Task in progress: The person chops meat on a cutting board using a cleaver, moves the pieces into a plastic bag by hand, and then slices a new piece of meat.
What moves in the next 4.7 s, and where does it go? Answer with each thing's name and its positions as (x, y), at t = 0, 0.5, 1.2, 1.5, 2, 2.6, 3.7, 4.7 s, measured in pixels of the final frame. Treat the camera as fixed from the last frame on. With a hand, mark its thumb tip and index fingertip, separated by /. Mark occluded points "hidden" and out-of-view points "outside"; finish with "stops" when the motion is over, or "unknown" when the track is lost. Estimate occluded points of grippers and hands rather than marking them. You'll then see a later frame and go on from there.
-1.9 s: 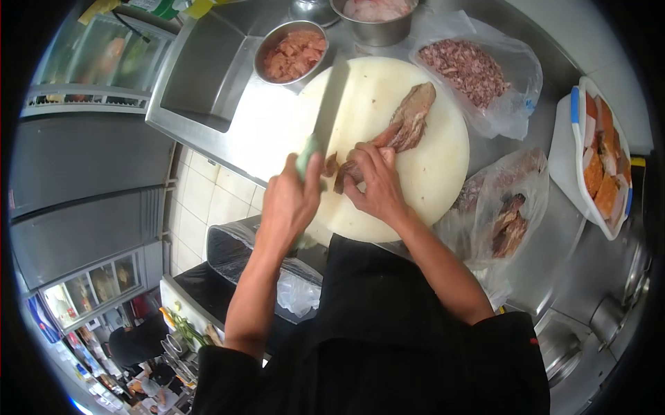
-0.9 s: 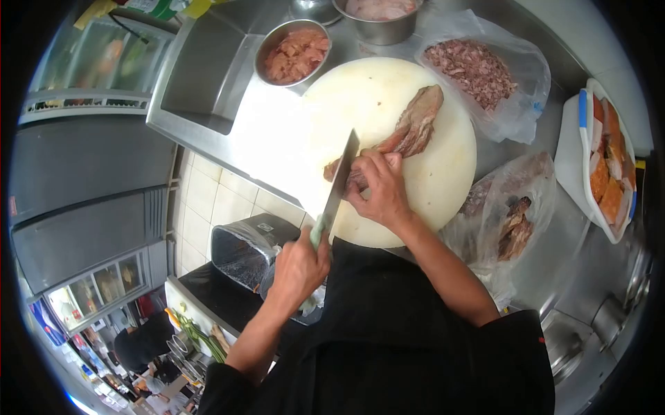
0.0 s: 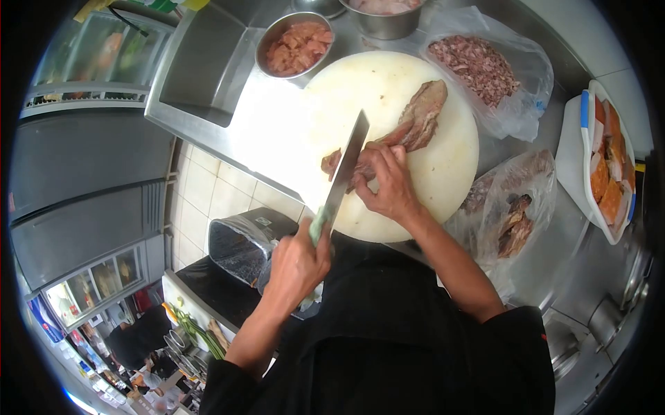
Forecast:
cleaver with green cloth-wrapped handle: (343, 172) (342, 183) (352, 136) (356, 148) (361, 140) (365, 97) (350, 176) (360, 161)
left hand: (325, 230)/(314, 232) (330, 230)/(319, 229) (335, 189)/(324, 197) (335, 202)/(322, 207) (343, 189)/(333, 194) (356, 135)/(343, 142) (333, 224)/(324, 224) (339, 214)/(327, 220)
right hand: (360, 174)/(362, 157) (363, 171)/(364, 156) (368, 171)/(373, 150) (363, 170)/(367, 147) (365, 168)/(368, 147) (370, 168)/(370, 148) (370, 164)/(374, 148) (373, 160)/(378, 143)

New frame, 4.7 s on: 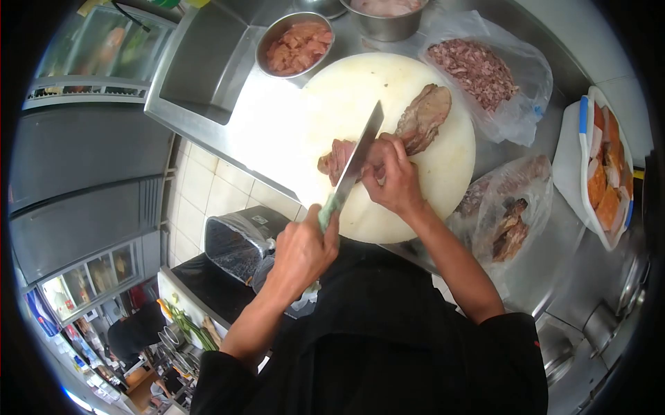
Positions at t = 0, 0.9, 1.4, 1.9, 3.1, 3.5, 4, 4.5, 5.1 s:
cleaver with green cloth-wrapped handle: (356, 162) (375, 99) (377, 81) (373, 138) (373, 83) (379, 131) (372, 151) (380, 87) (371, 164)
long chunk of cooked brown meat: (418, 127) (413, 130) (417, 122) (421, 119) (421, 117) (422, 115) (423, 112) stops
left hand: (334, 214)/(321, 219) (361, 137)/(349, 144) (366, 108)/(352, 115) (348, 189)/(336, 192) (362, 122)/(350, 131) (358, 182)/(346, 183) (350, 199)/(338, 197) (369, 124)/(356, 133) (346, 219)/(336, 220)
right hand: (369, 161)/(374, 144) (371, 160)/(371, 145) (376, 159)/(383, 141) (373, 161)/(379, 143) (383, 157)/(386, 141) (381, 157)/(384, 139) (381, 156)/(385, 141) (388, 157)/(392, 136) (384, 157)/(390, 138)

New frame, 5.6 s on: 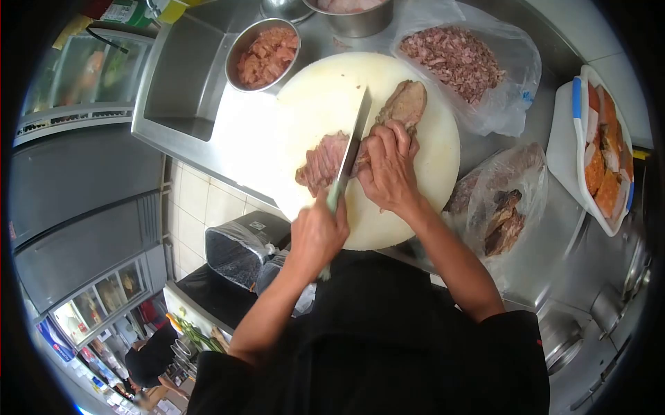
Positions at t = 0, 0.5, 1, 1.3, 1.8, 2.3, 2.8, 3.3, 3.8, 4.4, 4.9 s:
cleaver with green cloth-wrapped handle: (351, 149) (276, 90) (245, 212) (237, 212) (252, 213) (281, 217) (312, 207) (349, 175) (355, 179) (376, 102) (369, 146)
long chunk of cooked brown meat: (400, 113) (396, 112) (382, 134) (382, 134) (382, 134) (393, 124) (393, 145) (400, 137) (406, 131) stops
row of pink meat slices: (322, 163) (322, 163) (307, 180) (303, 170) (297, 160) (312, 161) stops
left hand: (341, 200)/(330, 195) (272, 142)/(279, 149) (248, 248)/(256, 251) (243, 249)/(253, 251) (253, 253)/(263, 254) (280, 259)/(286, 258) (303, 255)/(302, 258) (331, 235)/(316, 240) (335, 232)/(321, 233) (359, 142)/(346, 143) (347, 204)/(333, 209)
right hand: (363, 163)/(366, 143) (360, 154)/(361, 138) (325, 180)/(319, 150) (294, 176)/(295, 155) (276, 170)/(290, 118) (385, 155)/(375, 139) (381, 173)/(381, 155) (372, 169)/(375, 148) stops

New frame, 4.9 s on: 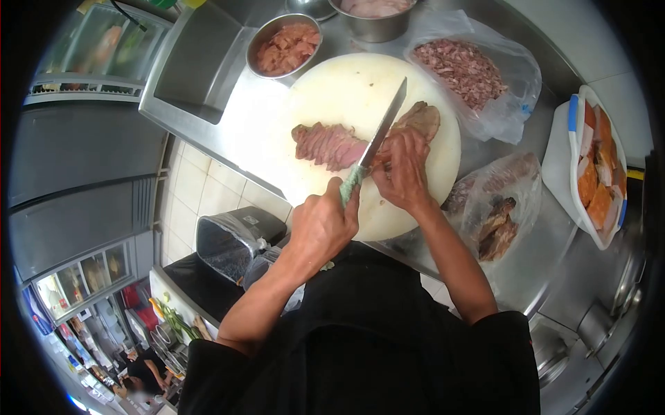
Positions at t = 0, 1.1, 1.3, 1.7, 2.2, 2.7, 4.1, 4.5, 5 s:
cleaver with green cloth-wrapped handle: (378, 137) (388, 93) (365, 102) (371, 144) (365, 170) (366, 174) (370, 175) (375, 165) (381, 155)
left hand: (353, 189)/(338, 194) (373, 127)/(358, 132) (348, 151)/(336, 157) (348, 198)/(332, 204) (339, 226)/(322, 229) (339, 223)/(328, 223) (341, 230)/(324, 234) (347, 214)/(334, 214) (361, 198)/(346, 196)
right hand: (376, 163)/(386, 144) (379, 167)/(383, 144) (390, 157)/(396, 132) (388, 163)/(389, 149) (377, 166)/(386, 150) (380, 164)/(386, 151) (392, 169)/(392, 154) stops

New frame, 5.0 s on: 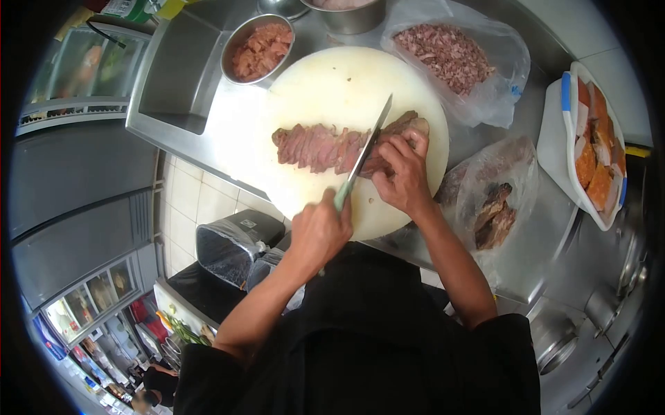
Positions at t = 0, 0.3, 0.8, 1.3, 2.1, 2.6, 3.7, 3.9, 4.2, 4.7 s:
cleaver with green cloth-wrapped handle: (365, 151) (386, 86) (373, 139) (378, 134) (388, 98) (299, 80) (237, 203) (236, 205) (244, 198) (333, 187)
long chunk of cooked brown meat: (401, 131) (399, 133) (400, 133) (403, 131) (407, 136) (383, 182) (387, 176) stops
row of pink meat slices: (319, 147) (319, 147) (319, 147) (319, 147) (319, 147) (319, 147) (295, 140) (300, 134) (312, 142) (312, 142)
left hand: (348, 199)/(333, 197) (372, 119)/(355, 125) (348, 199)/(334, 206) (359, 184)/(342, 186) (376, 130)/(361, 134) (288, 129)/(295, 140) (242, 240)/(253, 242) (241, 241)/(254, 244) (243, 239)/(256, 241) (317, 241)/(307, 245)
right hand: (382, 165)/(378, 152) (382, 165)/(378, 150) (380, 162)/(381, 150) (382, 164)/(380, 151) (380, 164)/(381, 152) (382, 153)/(380, 139) (291, 150)/(301, 111) (289, 145)/(302, 106) (340, 146)/(335, 125) (380, 177)/(380, 161)

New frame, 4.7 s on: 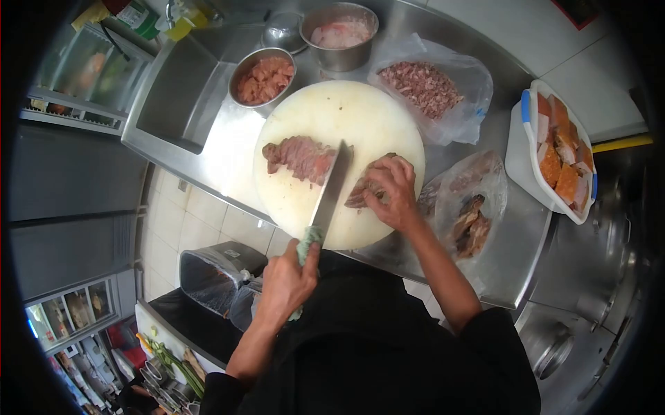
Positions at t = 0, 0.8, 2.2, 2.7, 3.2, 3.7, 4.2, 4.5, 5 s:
cleaver with green cloth-wrapped handle: (328, 196) (356, 186) (359, 185) (354, 191) (364, 116) (362, 182) (354, 191) (379, 124) (368, 169)
long chunk of cooked brown meat: (372, 182) (378, 173) (383, 169) (384, 168) (377, 176) stops
left hand: (314, 243)/(303, 250) (338, 235)/(324, 237) (345, 232)/(329, 236) (341, 237)/(328, 237) (353, 154)/(342, 161) (347, 230)/(332, 235) (339, 238)/(327, 239) (369, 156)/(355, 160) (352, 216)/(337, 224)
right hand: (367, 190)/(367, 176) (366, 192)/(366, 182) (368, 184)/(370, 176) (369, 184)/(369, 176) (371, 185)/(374, 166) (374, 173)/(381, 157) stops

